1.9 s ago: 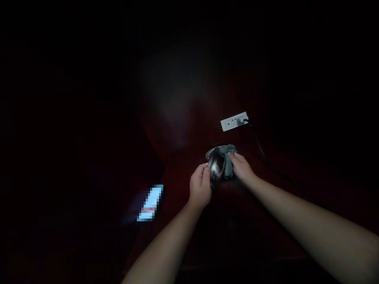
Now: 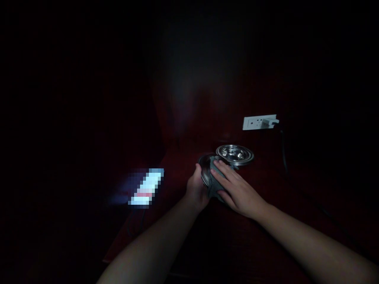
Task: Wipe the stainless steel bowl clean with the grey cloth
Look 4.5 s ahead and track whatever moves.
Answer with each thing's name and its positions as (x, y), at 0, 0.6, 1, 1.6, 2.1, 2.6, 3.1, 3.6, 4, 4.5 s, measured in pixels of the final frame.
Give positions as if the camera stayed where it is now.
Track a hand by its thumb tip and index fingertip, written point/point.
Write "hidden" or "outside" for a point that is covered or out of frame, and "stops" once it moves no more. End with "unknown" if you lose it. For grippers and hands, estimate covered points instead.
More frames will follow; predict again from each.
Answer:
stainless steel bowl: (212, 175) (231, 178) (238, 182) (230, 177) (219, 174) (219, 176) (220, 170) (220, 173) (223, 176) (224, 181)
grey cloth: (216, 178) (233, 178) (250, 178) (246, 176) (240, 173) (241, 173) (244, 168) (241, 171) (243, 173) (239, 175)
left hand: (199, 164)/(213, 164) (232, 185)/(242, 184) (238, 195)/(249, 201) (221, 184)/(231, 191) (207, 172)/(217, 171) (243, 207)/(253, 195) (219, 176)/(221, 167) (195, 162)/(202, 165) (198, 161)/(205, 165) (199, 167)/(207, 170)
right hand: (219, 191)/(210, 171) (234, 188)/(226, 161) (254, 172)/(238, 154) (245, 163)/(234, 158) (236, 165)/(230, 162) (238, 163)/(229, 163) (243, 162)/(239, 159) (242, 166)/(237, 160) (244, 166)/(238, 162) (237, 169)/(235, 166)

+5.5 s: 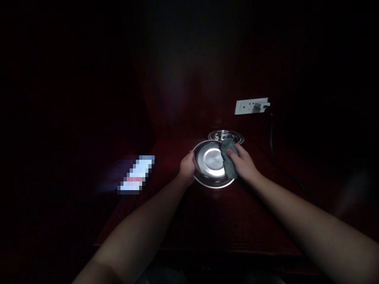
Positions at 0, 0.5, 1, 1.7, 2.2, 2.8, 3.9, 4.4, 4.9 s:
grey cloth: (229, 158) (226, 156) (223, 151) (226, 153) (226, 149) (241, 146) (222, 147) (227, 155) (230, 156)
left hand: (193, 150)/(197, 153) (194, 150)/(199, 152) (194, 149)/(199, 152) (192, 150)/(199, 152) (191, 150)/(197, 152) (192, 149)/(197, 152) (192, 148)/(197, 151) (192, 148)/(198, 151) (193, 149)/(203, 148)
right hand: (226, 149)/(225, 149) (224, 152)/(230, 141) (220, 157)/(221, 142) (228, 149)/(225, 146) (227, 157)/(224, 140) (249, 142)/(247, 143) (234, 151)/(230, 152) (223, 153)/(222, 140) (224, 151)/(226, 142)

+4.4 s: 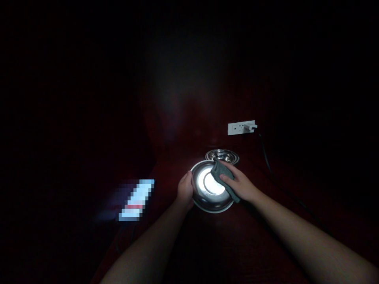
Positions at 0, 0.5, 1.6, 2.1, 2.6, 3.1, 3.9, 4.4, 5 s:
left hand: (191, 172)/(197, 173) (191, 172)/(201, 171) (194, 175)/(198, 176) (195, 175)/(202, 176) (196, 174)/(205, 173) (197, 174)/(204, 176) (198, 173)/(206, 173) stops
right hand: (220, 176)/(218, 163) (220, 174)/(222, 164) (221, 175)/(222, 172) (220, 175)/(221, 173) (223, 170)/(225, 169) (221, 174)/(224, 172) stops

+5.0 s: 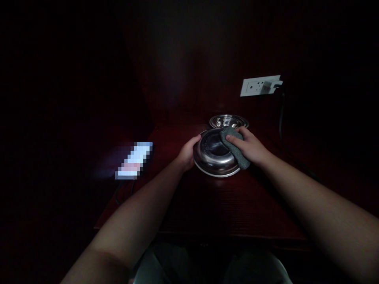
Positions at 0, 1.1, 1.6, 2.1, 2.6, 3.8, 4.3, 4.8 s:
left hand: (201, 136)/(210, 135) (201, 136)/(209, 137) (201, 136)/(209, 136) (202, 137)/(210, 137) (202, 137)/(210, 137) (210, 142)/(208, 136) (208, 140)/(208, 136) (205, 138)/(204, 134)

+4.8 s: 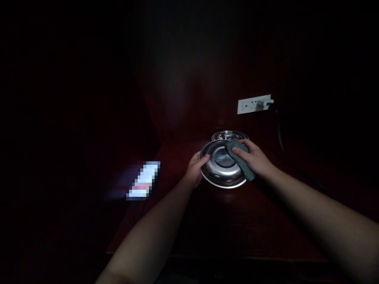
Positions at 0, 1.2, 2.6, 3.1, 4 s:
left hand: (209, 156)/(208, 151) (215, 162)/(210, 152) (211, 157)/(209, 152) (210, 157)/(209, 152) (207, 154)/(208, 152)

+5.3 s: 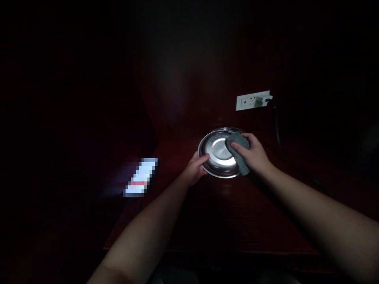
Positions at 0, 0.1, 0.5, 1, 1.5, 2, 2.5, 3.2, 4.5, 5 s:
right hand: (231, 144)/(238, 137) (231, 145)/(237, 137) (230, 145)/(237, 138) (230, 145)/(236, 138) (229, 146)/(235, 139) (228, 147)/(234, 139) (228, 146)/(235, 138) (227, 148)/(233, 140) stops

